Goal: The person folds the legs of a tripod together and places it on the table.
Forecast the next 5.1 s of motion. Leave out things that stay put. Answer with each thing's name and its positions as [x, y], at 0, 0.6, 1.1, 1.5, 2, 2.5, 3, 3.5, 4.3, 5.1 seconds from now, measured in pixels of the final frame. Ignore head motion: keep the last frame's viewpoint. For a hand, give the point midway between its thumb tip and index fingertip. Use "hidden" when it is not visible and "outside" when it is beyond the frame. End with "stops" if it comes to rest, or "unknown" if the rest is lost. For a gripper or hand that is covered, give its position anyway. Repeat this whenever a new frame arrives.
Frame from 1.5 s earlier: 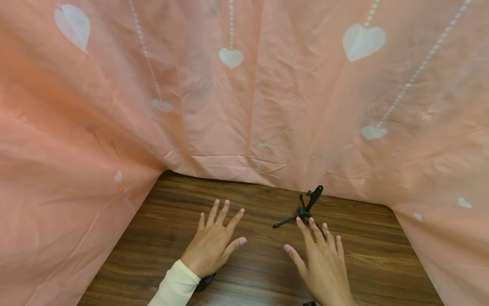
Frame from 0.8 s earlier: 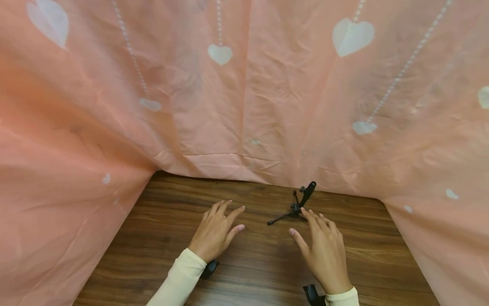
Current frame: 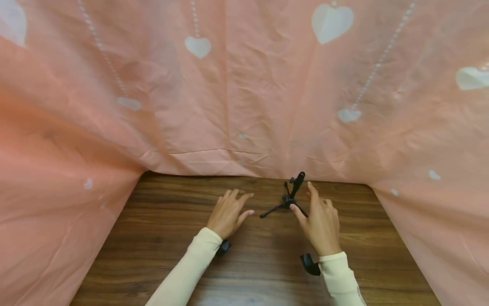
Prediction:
small black tripod: [289, 199] [289, 199] [289, 199] [289, 199] [289, 199] [290, 197] [289, 198] [288, 200] [285, 205] [279, 210]
left hand: [259, 203] [268, 203] [274, 202] [276, 202] [279, 204] [281, 207] [281, 208] [279, 211] [274, 216] [268, 222]
right hand: [304, 195] [308, 190] [307, 187] [304, 182] [303, 182] [302, 183] [301, 186] [301, 187] [297, 193] [290, 199]

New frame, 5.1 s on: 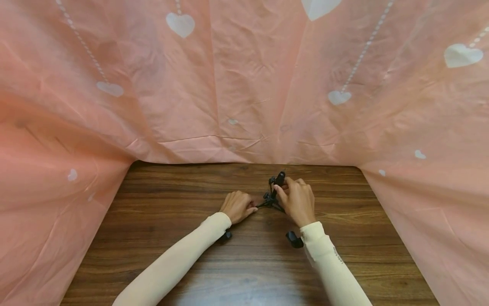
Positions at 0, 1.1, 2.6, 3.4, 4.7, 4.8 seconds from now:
small black tripod: [271, 196] [260, 208] [248, 223] stops
left hand: [260, 209] [248, 221] [237, 240] [246, 221] stops
right hand: [282, 185] [271, 195] [258, 215] [257, 207] stops

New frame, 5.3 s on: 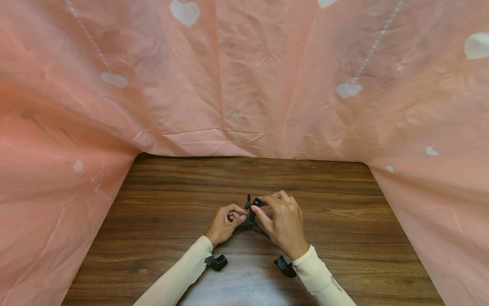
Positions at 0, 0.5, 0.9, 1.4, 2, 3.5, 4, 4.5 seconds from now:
left hand: [251, 216] [252, 212] [252, 212] [251, 211] [252, 211] [235, 196] [261, 200] [267, 207]
right hand: [259, 203] [258, 203] [257, 203] [257, 203] [258, 202] [266, 211] [263, 227] [261, 232]

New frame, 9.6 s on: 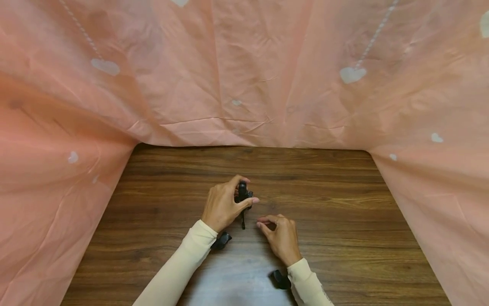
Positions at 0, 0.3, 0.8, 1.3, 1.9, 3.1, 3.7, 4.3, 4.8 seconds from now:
small black tripod: [244, 204] [248, 204] [256, 204] [256, 203] [257, 203] [255, 204] [256, 204] [253, 201] [252, 200]
left hand: [258, 191] [262, 191] [267, 195] [265, 199] [266, 198] [270, 186] [271, 188] [259, 180] [249, 177]
right hand: [261, 222] [261, 222] [264, 221] [265, 221] [266, 220] [268, 222] [268, 223] [272, 221] [273, 213]

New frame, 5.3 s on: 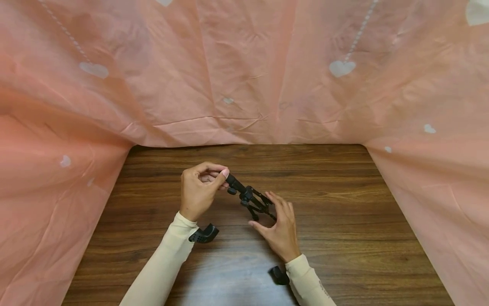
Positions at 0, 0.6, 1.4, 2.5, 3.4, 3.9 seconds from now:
small black tripod: [246, 194] [243, 193] [238, 200] [237, 217] [238, 222] [238, 222]
left hand: [232, 169] [224, 171] [216, 186] [213, 214] [214, 220] [215, 220]
right hand: [262, 207] [263, 207] [265, 211] [267, 220] [267, 224] [267, 225]

